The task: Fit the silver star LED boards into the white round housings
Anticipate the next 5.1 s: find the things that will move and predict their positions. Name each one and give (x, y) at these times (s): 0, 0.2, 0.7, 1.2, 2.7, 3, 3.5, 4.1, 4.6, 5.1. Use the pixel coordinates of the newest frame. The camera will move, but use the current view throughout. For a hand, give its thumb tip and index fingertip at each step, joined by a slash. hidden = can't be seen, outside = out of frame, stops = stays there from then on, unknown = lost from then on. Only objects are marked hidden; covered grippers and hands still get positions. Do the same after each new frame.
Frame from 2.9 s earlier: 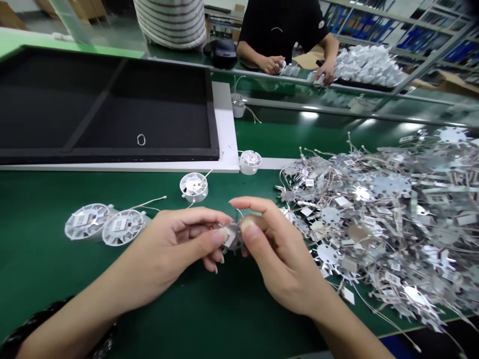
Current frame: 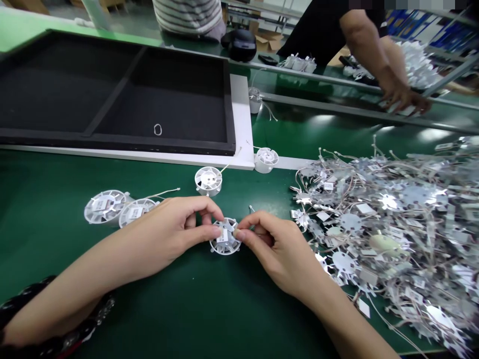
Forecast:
white round housing: (225, 238) (226, 238) (227, 235) (227, 236) (229, 235) (233, 238) (232, 239) (234, 243) (231, 240) (230, 237)
left hand: (230, 225)/(220, 230) (229, 224)/(222, 230) (240, 240)/(233, 233) (243, 248)/(240, 232) (238, 255)/(241, 224) (250, 252)/(246, 224) (244, 254)/(246, 226) (243, 260)/(245, 227) (238, 255)/(245, 228) (237, 250)/(249, 227)
right hand: (238, 230)/(237, 239) (238, 230)/(239, 242) (250, 230)/(242, 233) (253, 228)/(247, 238) (249, 231)/(248, 240) (259, 227)/(257, 239) (263, 230)/(259, 240) (271, 241)/(260, 250) (263, 229)/(259, 238) (260, 229)/(259, 246)

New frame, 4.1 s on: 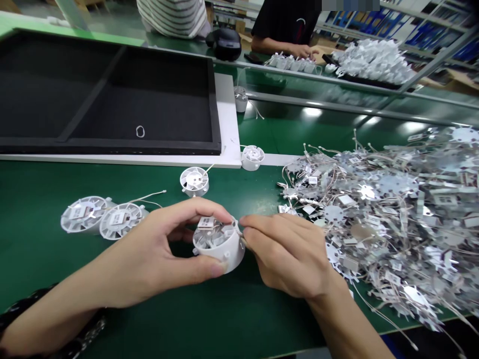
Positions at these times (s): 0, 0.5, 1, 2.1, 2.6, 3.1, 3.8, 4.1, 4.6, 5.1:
silver star LED board: (215, 231) (212, 232) (211, 230) (216, 235) (213, 226) (202, 236) (199, 247) stops
white round housing: (219, 242) (215, 239) (214, 236) (217, 241) (212, 230) (204, 238) (199, 247) stops
white round housing: (194, 182) (194, 182) (194, 182) (194, 182) (194, 182) (194, 182) (210, 200) (218, 209) (219, 206) (221, 207)
left hand: (226, 258)/(228, 225) (221, 254)/(228, 227) (220, 249)/(232, 225) (223, 257)/(238, 230) (218, 242)/(233, 225) (200, 246)/(217, 225) (202, 213)/(208, 191) (207, 220)/(219, 208) (206, 223)/(217, 209) (196, 224)/(220, 213)
right hand: (253, 237)/(242, 247) (243, 226)/(241, 235) (243, 227)/(242, 243) (259, 230)/(241, 241) (241, 223)/(234, 230) (234, 221)/(230, 222) (227, 210)/(212, 211) (237, 209)/(221, 211) (243, 211)/(235, 217) (283, 194)/(291, 187)

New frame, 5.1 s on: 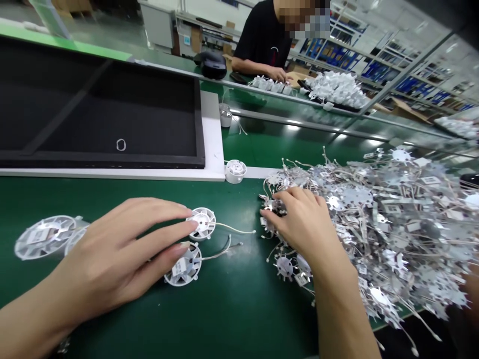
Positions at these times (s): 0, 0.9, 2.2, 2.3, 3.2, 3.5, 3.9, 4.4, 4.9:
silver star LED board: (272, 207) (216, 231) (202, 236) (198, 240) (198, 246) (199, 242) (199, 239) (192, 241) (193, 241)
left hand: (175, 242)/(200, 230) (204, 251)/(201, 235) (185, 244)/(199, 249) (192, 248)/(202, 236) (192, 231)/(201, 246) (204, 255)/(205, 233) (203, 251)/(208, 209) (197, 248)/(206, 218) (197, 246)/(207, 225)
right hand: (264, 206)/(272, 199) (224, 216)/(220, 227) (202, 237)/(195, 243) (204, 237)/(195, 241) (193, 247)/(187, 250) (204, 233)/(193, 246) (211, 227)/(208, 246) (215, 230)/(206, 249) (212, 228)/(207, 241)

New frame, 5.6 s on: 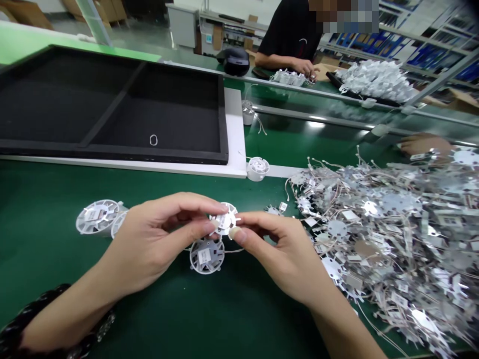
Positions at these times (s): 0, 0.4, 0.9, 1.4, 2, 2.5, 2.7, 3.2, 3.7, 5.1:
silver star LED board: (225, 221) (243, 209) (225, 217) (224, 216) (225, 220) stops
left hand: (217, 219)/(226, 211) (217, 214)/(220, 197) (224, 229)/(227, 208) (220, 220)/(227, 200) (226, 226)/(228, 206) (226, 229)/(224, 211) (224, 229)/(224, 209) (229, 221)/(230, 218) (229, 223)/(232, 208) (207, 224)/(222, 227)
right hand: (230, 230)/(222, 233) (250, 208)/(244, 220) (235, 213)/(233, 224) (236, 215)/(237, 225) (238, 220)/(236, 230) (238, 221)/(234, 227) (245, 222)/(238, 222) (250, 227)/(243, 231) (248, 228)/(242, 232) (231, 236)/(230, 225)

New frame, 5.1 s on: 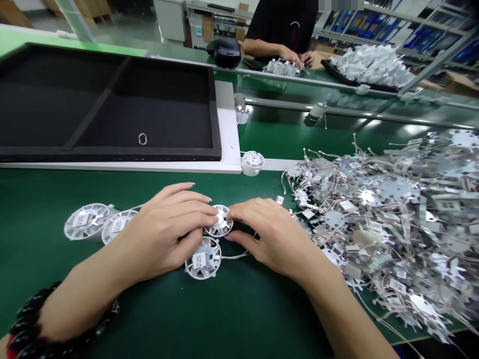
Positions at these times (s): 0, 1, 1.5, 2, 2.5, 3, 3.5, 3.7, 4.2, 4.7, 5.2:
white round housing: (219, 221) hidden hidden hidden (194, 226) stops
silver star LED board: (219, 219) hidden hidden hidden hidden (191, 221) stops
white round housing: (252, 163) (252, 172) (231, 208) (228, 196) (227, 194) (228, 197) (225, 204) stops
silver star LED board: hidden hidden hidden hidden (270, 206) (277, 201) (268, 189) (273, 182) (268, 186) (271, 192) (268, 206)
left hand: (200, 223)/(216, 225) (202, 214)/(212, 213) (208, 207)/(216, 205) (234, 204)/(235, 187) (242, 199)/(235, 181) (240, 180)/(238, 180) (271, 192)/(271, 196) (269, 185)/(273, 189) (269, 187)/(272, 188) (275, 199)/(274, 184) (275, 215)/(273, 204)
right hand: (227, 233)/(225, 222) (247, 184)/(247, 180) (234, 192)/(231, 197) (245, 191)/(248, 198) (270, 193)/(264, 190) (267, 206)/(267, 195) (262, 205)/(265, 172) (262, 206)/(288, 145) (275, 181)/(271, 199) (288, 183)/(269, 202) (278, 186)/(272, 209)

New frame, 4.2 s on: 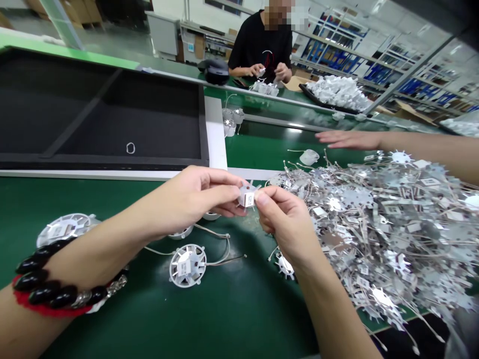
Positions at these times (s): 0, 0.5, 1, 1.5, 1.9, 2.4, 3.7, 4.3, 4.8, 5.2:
silver star LED board: (248, 195) (250, 201) (247, 212) (235, 199) (235, 197) (245, 195) (243, 198) (241, 202) (244, 229) (242, 229)
left hand: (249, 196)/(253, 197) (254, 207)/(255, 193) (254, 220)/(252, 211) (241, 202)/(242, 196) (242, 204)/(246, 185) (245, 199)/(243, 196) (253, 203)/(242, 194) (251, 207)/(238, 197) (246, 235)/(239, 232) (245, 234)/(242, 231)
right hand: (253, 191)/(252, 207) (263, 192)/(250, 209) (256, 195)/(253, 216) (243, 205)/(243, 199) (242, 204)/(244, 198) (246, 204)/(251, 203) (261, 206)/(243, 203) (254, 194)/(241, 227) (246, 229)/(241, 253) (243, 232)/(249, 247)

